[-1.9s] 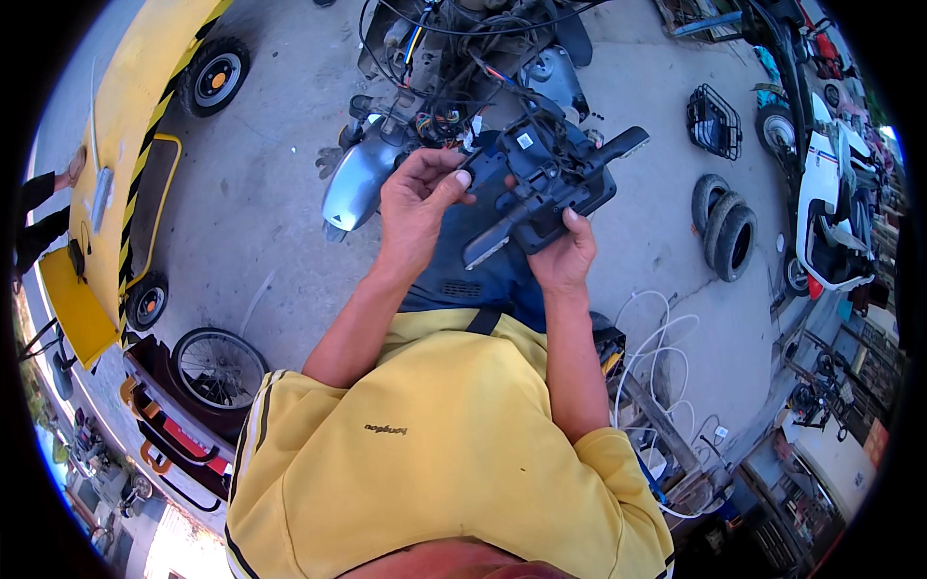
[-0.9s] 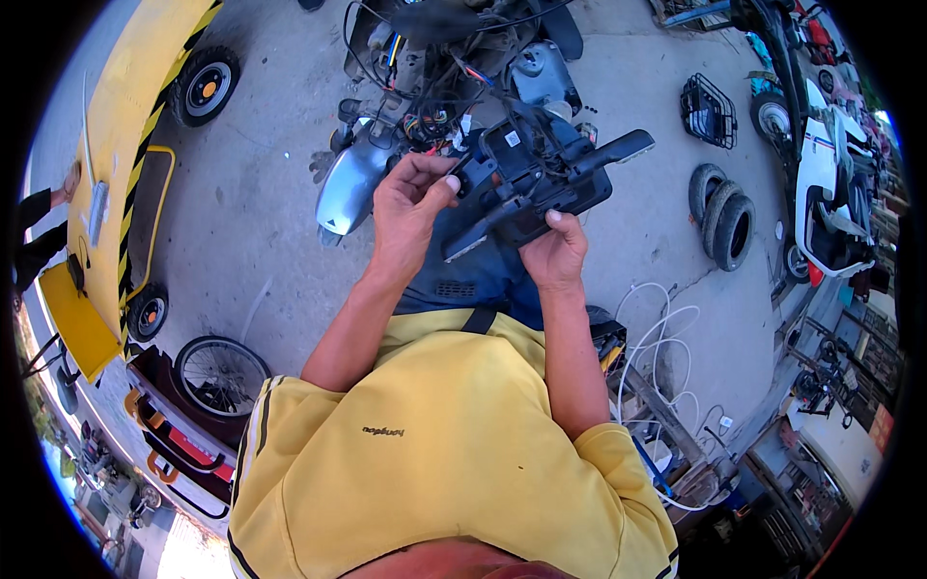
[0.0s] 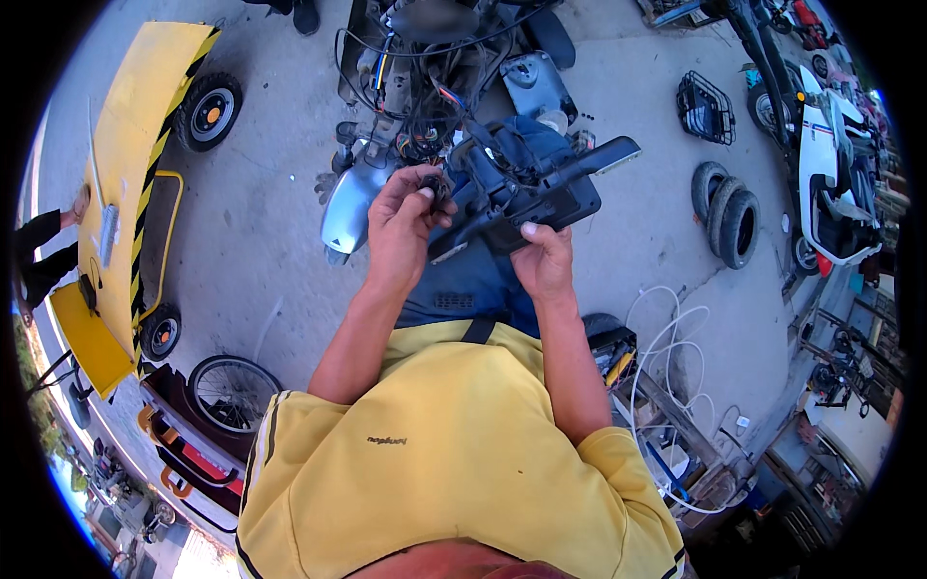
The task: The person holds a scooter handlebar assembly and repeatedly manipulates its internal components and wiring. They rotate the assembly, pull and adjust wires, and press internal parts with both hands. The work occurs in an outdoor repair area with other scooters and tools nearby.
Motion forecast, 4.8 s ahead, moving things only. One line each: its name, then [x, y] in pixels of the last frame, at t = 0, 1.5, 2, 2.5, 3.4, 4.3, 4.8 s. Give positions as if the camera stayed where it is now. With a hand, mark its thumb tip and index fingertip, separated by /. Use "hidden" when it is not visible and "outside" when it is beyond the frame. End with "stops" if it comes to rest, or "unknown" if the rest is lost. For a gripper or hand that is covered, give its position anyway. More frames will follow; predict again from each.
black scooter display assembly with turn signals: [527, 191] [556, 217] [558, 210] [558, 207] [569, 198] [554, 188] [531, 185]
left hand: [425, 188]/[433, 176] [517, 135]/[500, 145] [533, 128]/[508, 144] [534, 136]/[520, 144] [534, 165]/[518, 127] [590, 124]/[524, 103] [481, 177]/[471, 127]
right hand: [529, 229]/[534, 192] [592, 228]/[549, 206] [598, 220]/[551, 207] [596, 217]/[553, 202] [610, 205]/[566, 191] [570, 206]/[491, 212] [566, 189]/[546, 182]

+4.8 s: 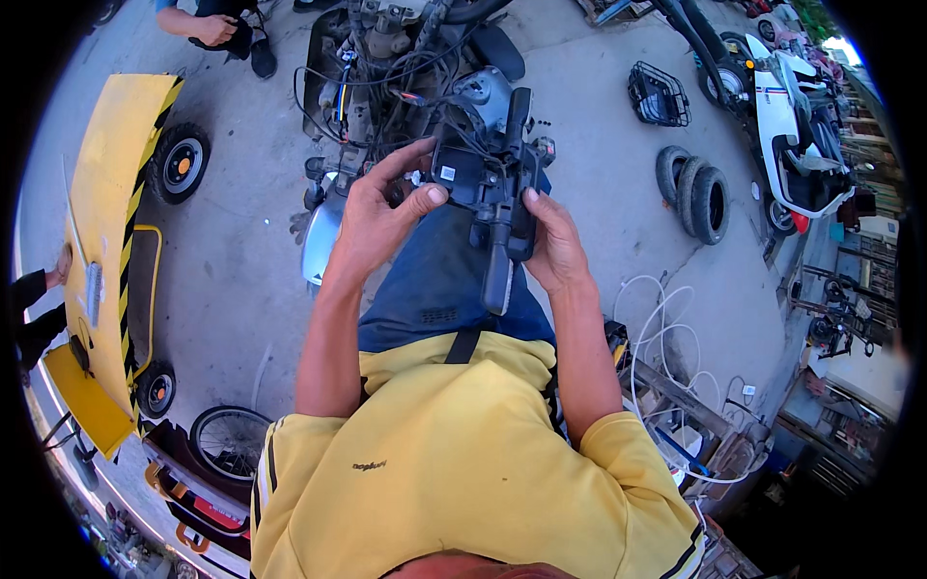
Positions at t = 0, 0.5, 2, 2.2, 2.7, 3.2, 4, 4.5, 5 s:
black scooter display assembly with turn signals: [495, 191] [502, 186] [520, 184] [537, 159] [501, 66] [439, 32] [361, 30] [367, 17] outside
left hand: [447, 189]/[432, 145] [448, 196]/[431, 162] [455, 187]/[428, 138] [465, 176]/[424, 118] [426, 125]/[385, 78] [440, 129]/[390, 72] [297, 42]/[328, 64] [293, 27]/[322, 56] [441, 61]/[379, 29]
right hand: [530, 190]/[510, 188] [528, 198]/[516, 192] [520, 212]/[537, 182] [536, 198]/[562, 161] [517, 111]/[539, 73] [467, 100]/[495, 27] [421, 96]/[434, 11] [414, 73]/outside [450, 26]/outside

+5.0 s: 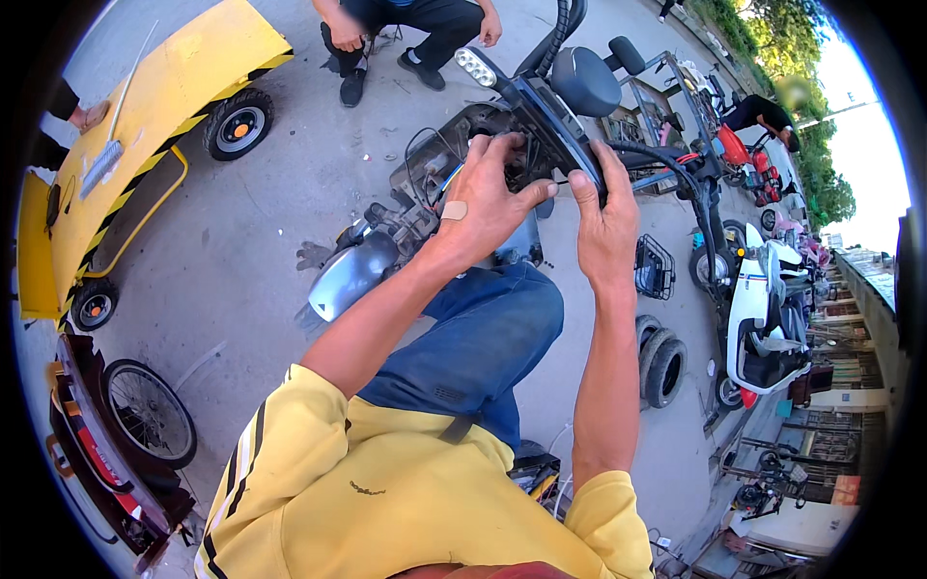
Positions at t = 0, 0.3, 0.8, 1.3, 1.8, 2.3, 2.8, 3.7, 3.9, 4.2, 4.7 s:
black scooter display assembly with turn signals: [550, 130] [567, 124] [568, 126] [570, 126] [567, 123] [571, 121] [572, 120] [587, 127] [588, 128] [589, 128] [580, 119]
small black metal bracket: hidden hidden hidden hidden [504, 138] [512, 138] [513, 114] hidden hidden hidden hidden
left hand: [550, 189]/[517, 141] [541, 173]/[531, 150] [531, 162]/[526, 151] [497, 165]/[507, 145] [506, 138]/[509, 128] [504, 133]/[503, 121] [509, 116]/[510, 104] [533, 110]/[537, 98] [537, 116]/[543, 106] [544, 134]/[549, 128] [538, 128]/[543, 105]
right hand: [576, 172]/[599, 144] [601, 172]/[614, 150] [600, 167]/[614, 146] [602, 169]/[612, 147] [597, 167]/[609, 148] [599, 166]/[613, 147] [599, 164]/[613, 146] [612, 188]/[628, 166] [613, 189]/[629, 168] [615, 185]/[629, 164] [606, 169]/[619, 147]

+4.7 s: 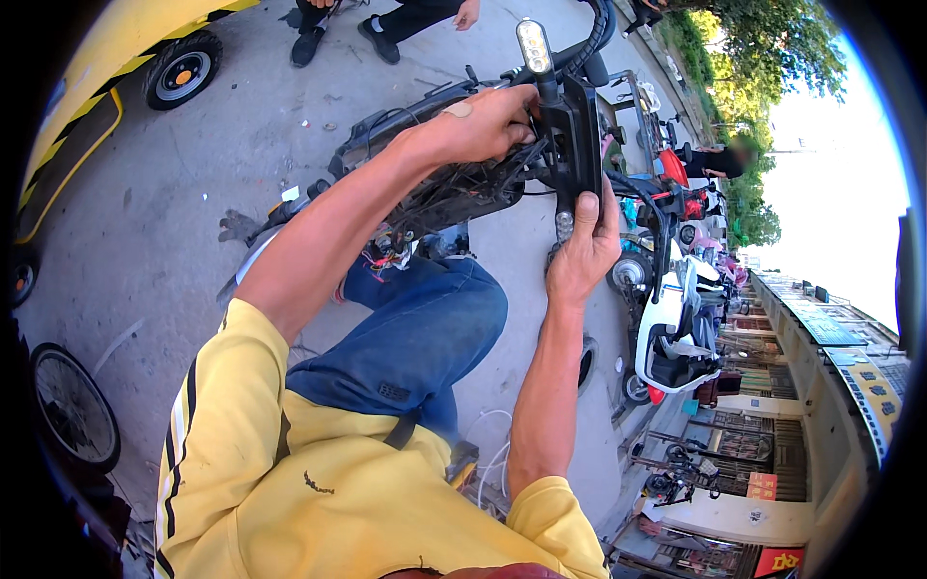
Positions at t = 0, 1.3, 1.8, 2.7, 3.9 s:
black scooter display assembly with turn signals: [571, 138] [571, 135] [577, 148] [577, 151] [510, 297]
left hand: [521, 134]/[531, 112] [527, 136]/[535, 129] [526, 130]/[535, 128] [529, 105]/[534, 100] [487, 133]/[494, 117]
right hand: [588, 192]/[599, 171] [562, 180]/[582, 155] [571, 192]/[594, 169] [569, 199]/[595, 174] [486, 314]/[487, 278]

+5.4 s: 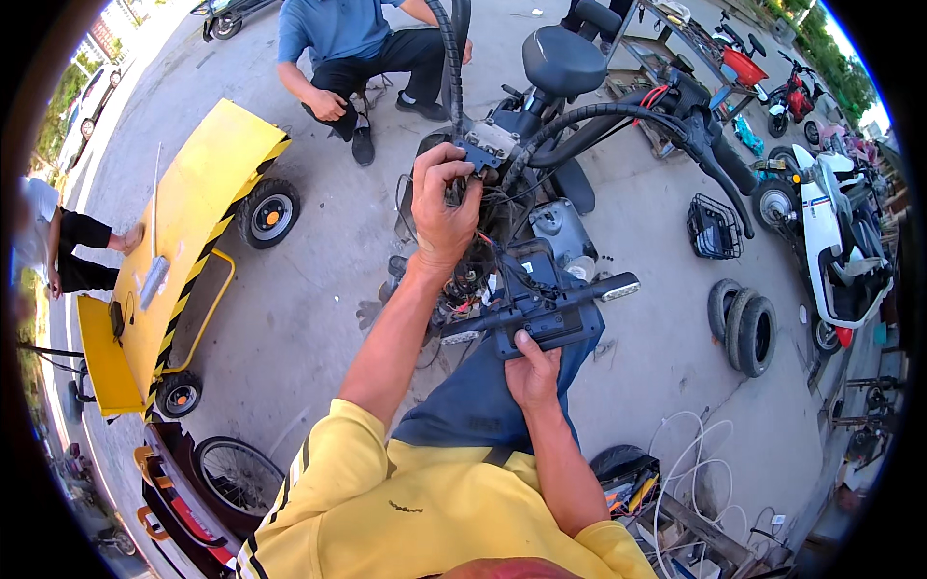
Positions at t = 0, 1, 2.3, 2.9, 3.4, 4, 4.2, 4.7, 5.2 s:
black scooter display assembly with turn signals: [542, 308] [534, 317] [536, 318] [534, 317] [537, 318] [534, 319] [534, 321] [536, 338] [534, 343]
small black metal bracket: [458, 188] [505, 343] [526, 329] [524, 330] [526, 332] [523, 343] [516, 352] [523, 373] [529, 383]
left hand: [476, 177]/[465, 165] [506, 343]/[505, 333] [512, 335]/[521, 318] [506, 334]/[514, 317] [511, 331]/[516, 321] [504, 348]/[507, 343] [497, 355]/[496, 349] [509, 377]/[501, 368] [515, 385]/[508, 378]
right hand: [517, 336]/[531, 304] [578, 333]/[532, 306] [535, 336]/[528, 310] [536, 336]/[529, 311] [530, 341]/[531, 313] [530, 351]/[530, 321] [531, 349]/[532, 319] [532, 360]/[545, 334] [543, 362]/[590, 327]

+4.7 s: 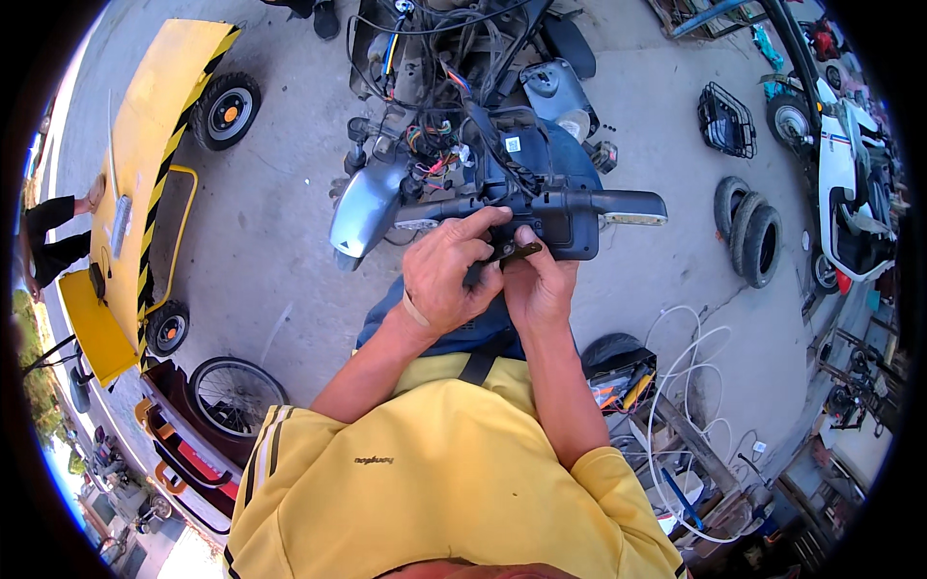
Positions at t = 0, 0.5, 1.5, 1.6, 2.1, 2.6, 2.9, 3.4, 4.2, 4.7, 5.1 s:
left hand: [495, 256]/[484, 246] [504, 267]/[494, 259] [510, 264]/[504, 256] [508, 264]/[503, 256] [500, 264]/[497, 257] stops
right hand: [525, 235]/[541, 201] [540, 237]/[599, 197] [541, 237]/[592, 199] [539, 237]/[590, 199] [535, 236]/[587, 198] [529, 236]/[581, 198] stops

